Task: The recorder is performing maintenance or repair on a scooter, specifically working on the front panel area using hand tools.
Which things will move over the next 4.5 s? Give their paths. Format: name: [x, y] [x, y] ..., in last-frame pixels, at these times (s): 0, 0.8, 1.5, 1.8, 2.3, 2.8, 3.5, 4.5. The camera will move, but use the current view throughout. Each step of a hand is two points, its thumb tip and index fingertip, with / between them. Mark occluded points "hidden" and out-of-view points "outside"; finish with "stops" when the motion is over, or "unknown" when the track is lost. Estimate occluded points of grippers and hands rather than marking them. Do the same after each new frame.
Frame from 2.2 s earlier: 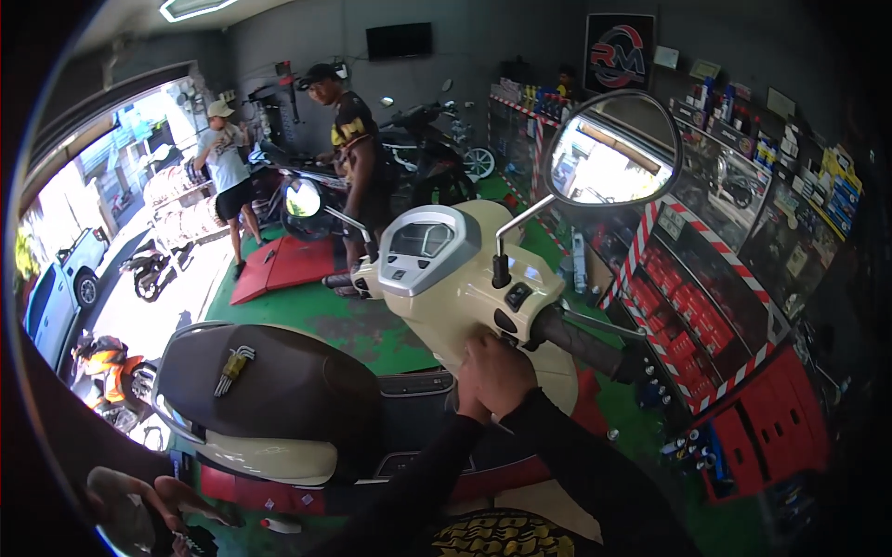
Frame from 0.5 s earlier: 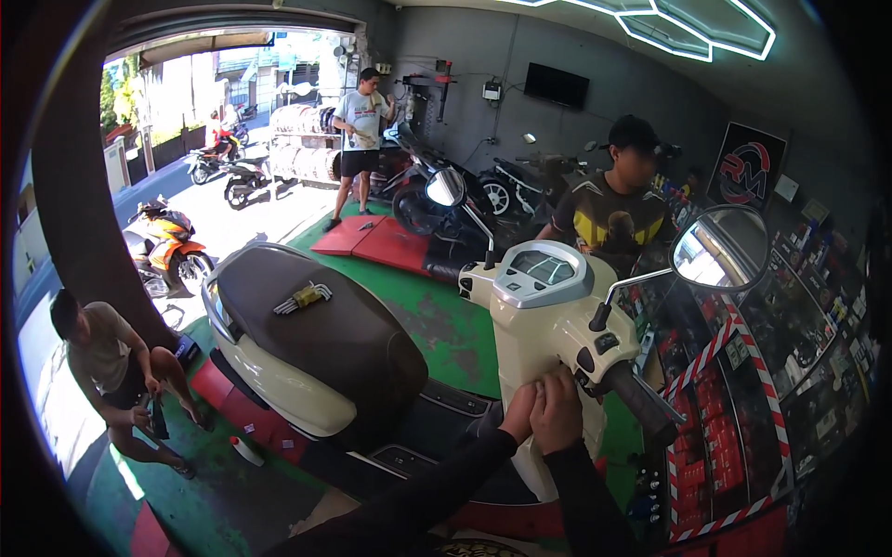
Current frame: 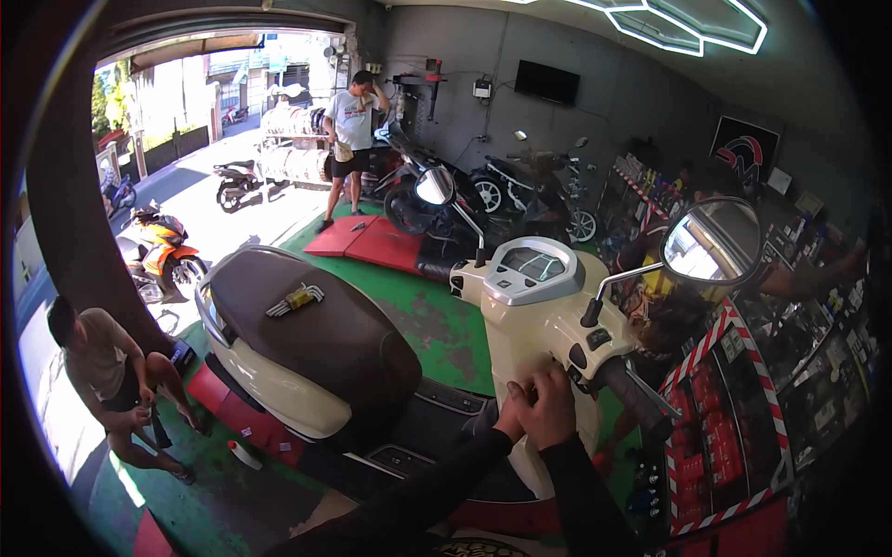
silver hex key: hidden hidden hidden hidden hidden hidden [466, 529] outside
left hand: [542, 387]/[544, 390] [542, 388]/[545, 385] [544, 390]/[545, 388] [547, 388]/[546, 386] [561, 398]/[563, 391] [442, 459]/[442, 453] [418, 502]/[413, 504] [386, 483]/[388, 478]
right hand: [529, 386]/[531, 375] [531, 382]/[535, 373] [533, 382]/[539, 376] [524, 390]/[527, 379] [543, 386]/[541, 366] [472, 432]/[478, 410] [469, 526]/[465, 527] outside

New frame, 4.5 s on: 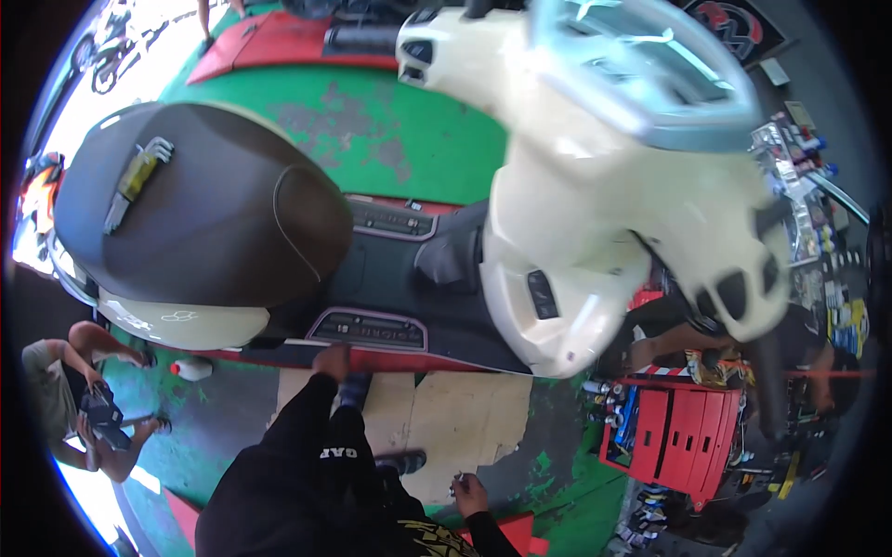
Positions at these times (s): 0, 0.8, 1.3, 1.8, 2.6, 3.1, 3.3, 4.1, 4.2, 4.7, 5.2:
silver hex key: [457, 482] hidden hidden hidden [567, 380] [630, 285] [630, 277] [622, 272] [623, 263] [593, 266] [586, 256]
left hand: [346, 357]/[346, 349] [746, 411]/[790, 373] [751, 389]/[791, 368] [704, 427]/[749, 403] [521, 413]/[521, 402] [588, 331]/[596, 311] [592, 322]/[601, 303] [580, 305]/[606, 277] [579, 298]/[612, 270] [588, 273]/[595, 257] [577, 261]/[562, 263]
right hand: [455, 484]/[458, 480] [471, 514]/[472, 508] [516, 503]/[513, 497] [580, 455]/[575, 450] [578, 382]/[570, 353] [657, 262]/[632, 255] [659, 260]/[637, 253] [648, 251]/[628, 239] [646, 251]/[627, 237] [623, 259]/[603, 250] [606, 251]/[594, 249]

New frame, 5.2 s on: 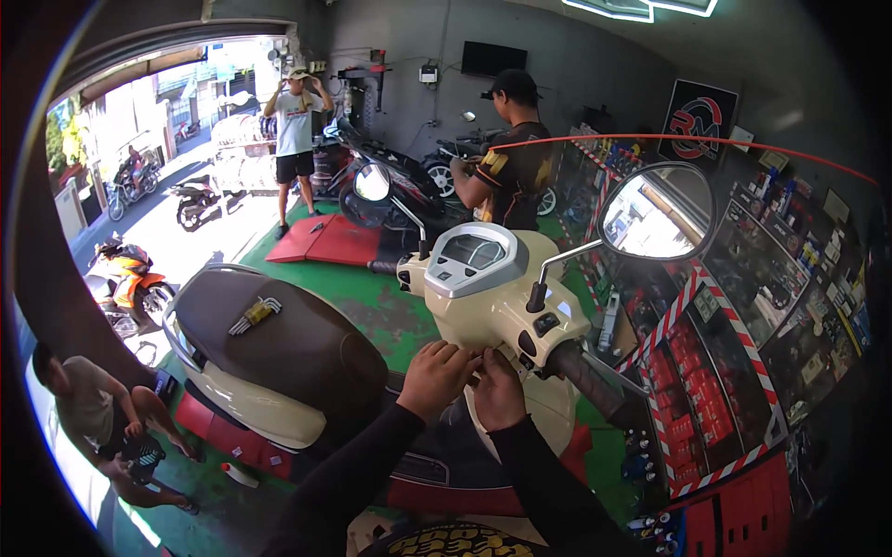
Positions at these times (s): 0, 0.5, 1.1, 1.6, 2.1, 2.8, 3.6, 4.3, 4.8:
left hand: [472, 362]/[464, 363] [465, 357]/[470, 382] [462, 368]/[462, 348] [464, 360]/[458, 349] [450, 364]/[446, 352] [471, 354]/[465, 343] [487, 361]/[479, 355] [454, 367]/[466, 355] [457, 362]/[475, 359]
right hand: [489, 354]/[479, 353] [480, 351]/[466, 346] [481, 347]/[468, 343] [478, 346]/[466, 339] [474, 347]/[462, 342] [472, 353]/[465, 334] [493, 359]/[489, 340] [478, 371]/[471, 361] [476, 367]/[470, 359]

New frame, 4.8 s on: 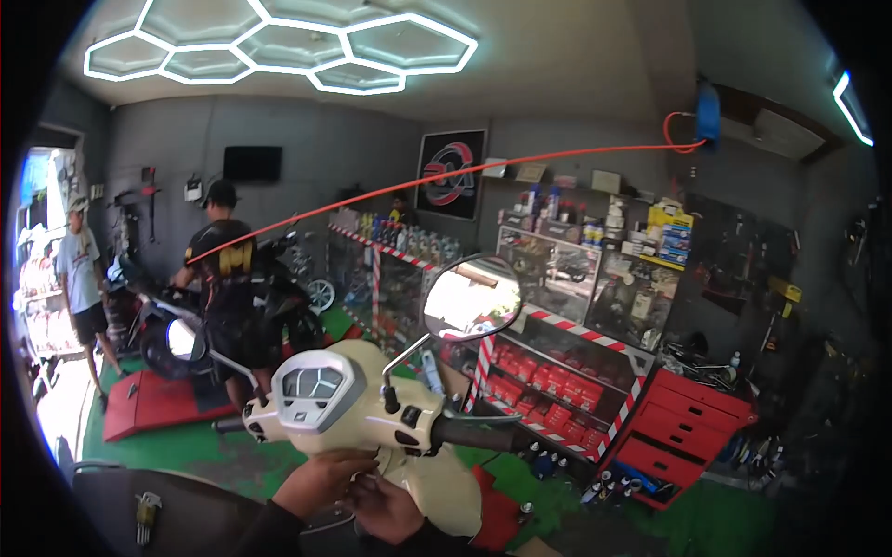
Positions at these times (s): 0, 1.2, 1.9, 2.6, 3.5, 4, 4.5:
left hand: [358, 478]/[372, 468] [367, 477]/[366, 478] [371, 485]/[373, 493] [363, 477]/[368, 490] [359, 462]/[379, 484] [313, 472]/[342, 496] [321, 503]/[347, 519]
right hand: [374, 474]/[365, 470] [382, 460]/[367, 460] [377, 459]/[365, 459] [382, 454]/[367, 455] [386, 457]/[371, 459] [388, 451]/[376, 451] [394, 450]/[381, 453]

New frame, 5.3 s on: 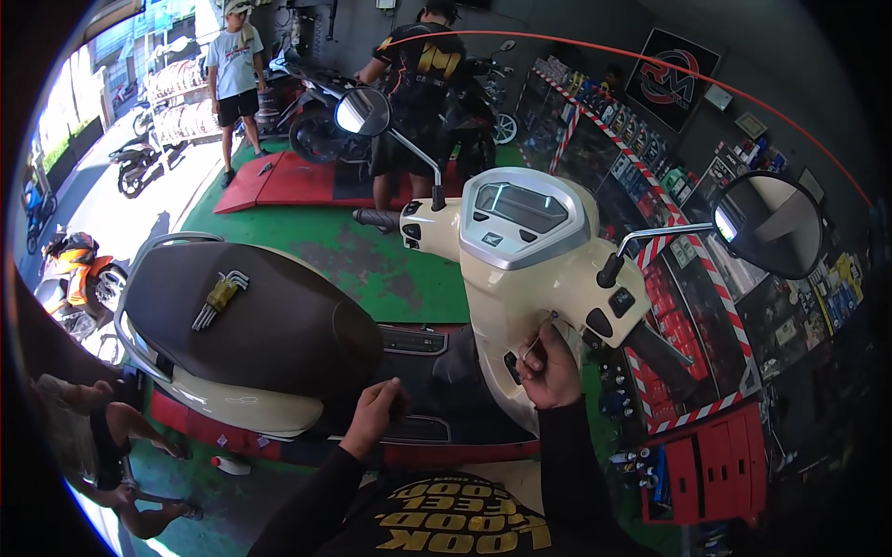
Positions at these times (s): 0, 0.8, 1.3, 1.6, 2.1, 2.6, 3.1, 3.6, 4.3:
silver hex key: [538, 338] [528, 351] [443, 442] [462, 468] [476, 497] [473, 505] hidden hidden hidden
left hand: [394, 381]/[406, 404] [404, 380]/[418, 399] [434, 439]/[438, 443] [455, 460]/[454, 468] [433, 433]/[430, 434] [366, 455]/[361, 455] [590, 443]/[619, 422] [665, 406]/[659, 394] [345, 458]/[332, 449]
right hand: [550, 330]/[537, 324] [549, 330]/[531, 328] [447, 443]/[447, 440] [459, 469]/[461, 469] [478, 496]/[476, 493] [473, 506]/[471, 506] [501, 556]/[492, 549] outside outside

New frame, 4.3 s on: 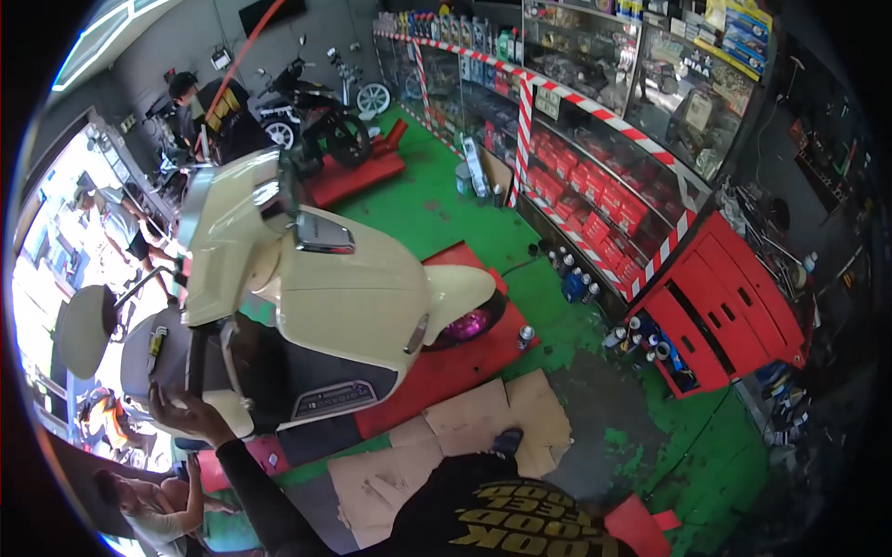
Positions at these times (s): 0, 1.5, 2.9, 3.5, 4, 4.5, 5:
silver hex key: hidden [596, 237] [358, 136] hidden hidden hidden [272, 243]
left hand: [175, 393]/[163, 387] [528, 300]/[518, 311] [400, 224]/[404, 234] [399, 227]/[406, 231] [367, 202]/[374, 207] [323, 222]/[325, 230] [271, 239]/[280, 247]
right hand: [578, 508]/[573, 506] [597, 240]/[594, 241] [366, 130]/[365, 132] [245, 165]/[244, 171] [262, 207]/[265, 209] [179, 264]/[178, 265] [264, 241]/[269, 240]

